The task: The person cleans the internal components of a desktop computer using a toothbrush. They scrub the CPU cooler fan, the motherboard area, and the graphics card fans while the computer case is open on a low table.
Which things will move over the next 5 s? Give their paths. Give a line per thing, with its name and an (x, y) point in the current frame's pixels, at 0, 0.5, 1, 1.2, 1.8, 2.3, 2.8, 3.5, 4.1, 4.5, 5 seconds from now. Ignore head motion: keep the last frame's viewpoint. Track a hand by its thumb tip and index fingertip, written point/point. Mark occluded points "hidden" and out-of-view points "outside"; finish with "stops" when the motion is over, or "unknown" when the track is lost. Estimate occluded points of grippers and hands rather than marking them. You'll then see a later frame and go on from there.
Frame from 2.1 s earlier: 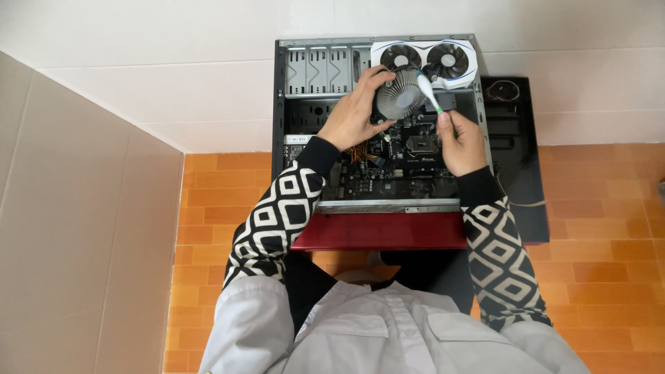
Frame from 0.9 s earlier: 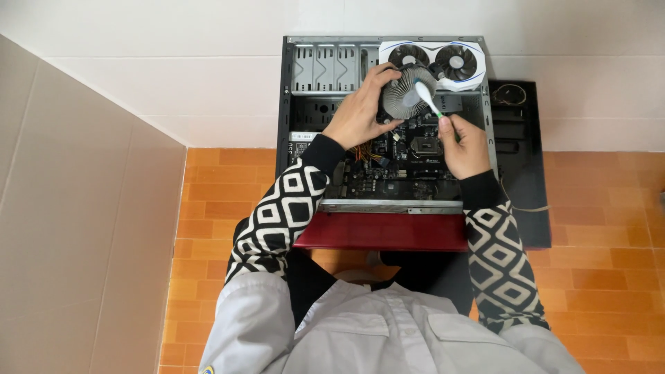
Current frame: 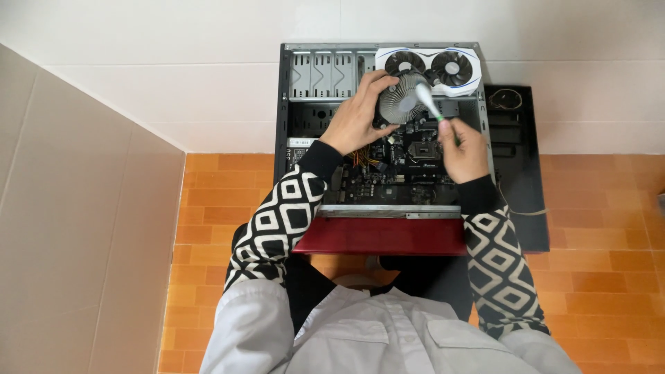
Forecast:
white and green toothbrush: (441, 118) (435, 122) (440, 119) (443, 116) (443, 116) (444, 115) (443, 116) (440, 117) (480, 107) (467, 114) (468, 113)
CPU cooler with black fan and round heatsink: (402, 100) (403, 99) (403, 100) (403, 100) (402, 100) (403, 100) (404, 99) (403, 100) (409, 99) (427, 113) (441, 130)
left hand: (394, 125)/(396, 80) (399, 129)/(395, 77) (400, 131)/(397, 79) (399, 131)/(397, 80) (398, 129)/(398, 80) (398, 129)/(397, 80) (398, 129)/(398, 79) (398, 128)/(398, 80) (400, 125)/(398, 80) (400, 123)/(423, 111) (390, 117)/(444, 127)
right hand: (445, 120)/(442, 143) (438, 126)/(437, 146) (442, 125)/(440, 145) (445, 121)/(443, 144) (445, 121)/(443, 144) (447, 120)/(443, 141) (445, 121)/(443, 142) (443, 122)/(441, 143) (477, 110)/(461, 127) (488, 109)/(433, 108) (472, 119)/(447, 114)

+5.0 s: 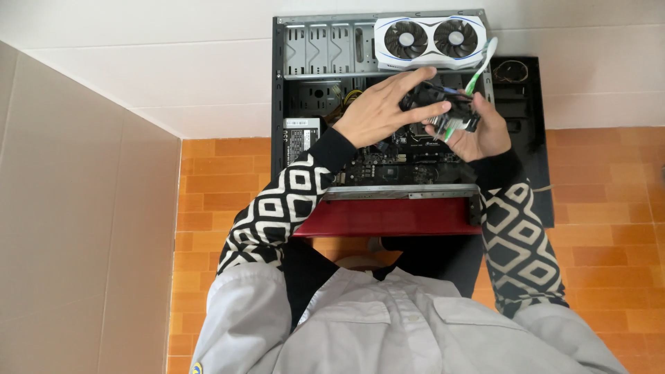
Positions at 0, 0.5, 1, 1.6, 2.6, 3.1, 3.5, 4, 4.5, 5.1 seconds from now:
white and green toothbrush: (470, 88) (496, 78) (487, 84) (474, 87) (442, 98) (434, 101) (441, 97) (440, 97) (436, 99) (440, 94)
CPU cooler with black fan and round heatsink: (442, 107) (432, 103) (423, 107) (407, 78) (399, 85) (399, 83) (400, 83) (399, 82) (399, 87) (403, 96)
left hand: (387, 95)/(444, 103) (396, 131)/(413, 55) (420, 145)/(414, 74) (376, 88)/(396, 52) (384, 99)/(382, 63) (386, 101)/(395, 53) (381, 106)/(396, 54) (379, 108)/(396, 53) (381, 115)/(399, 61) (393, 128)/(404, 67)
right hand: (474, 95)/(448, 90) (434, 121)/(467, 97) (416, 133)/(458, 102) (437, 106)/(456, 105) (442, 104)/(441, 126) (437, 103)/(436, 126) (440, 101)/(437, 125) (439, 101)/(437, 126) (439, 103)/(434, 125) (445, 101)/(438, 122)

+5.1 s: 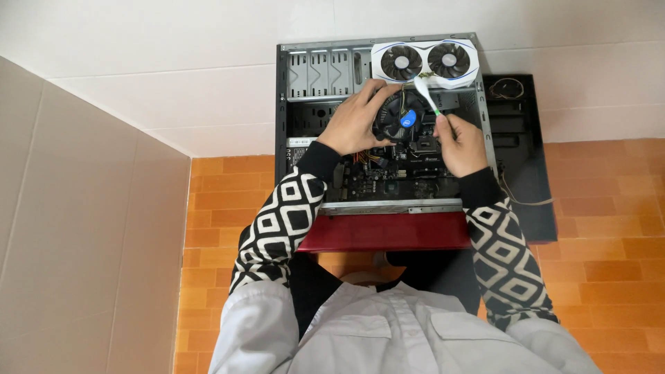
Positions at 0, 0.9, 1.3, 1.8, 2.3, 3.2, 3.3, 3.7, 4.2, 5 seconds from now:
left hand: (393, 145)/(401, 88) (392, 141)/(400, 83) (393, 142)/(398, 83) (395, 142)/(397, 82) (395, 134)/(395, 79) (393, 132)/(392, 78) (392, 132)/(393, 78) stops

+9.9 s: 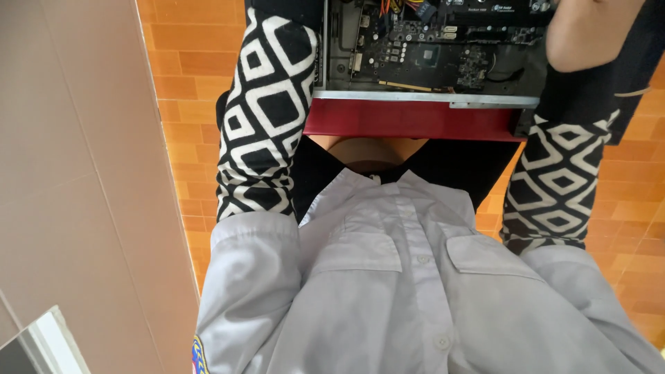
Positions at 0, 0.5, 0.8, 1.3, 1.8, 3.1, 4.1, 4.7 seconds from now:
multicolored power cable bundle with black connector: (405, 5) (405, 5) (405, 5) (405, 5) outside outside outside outside

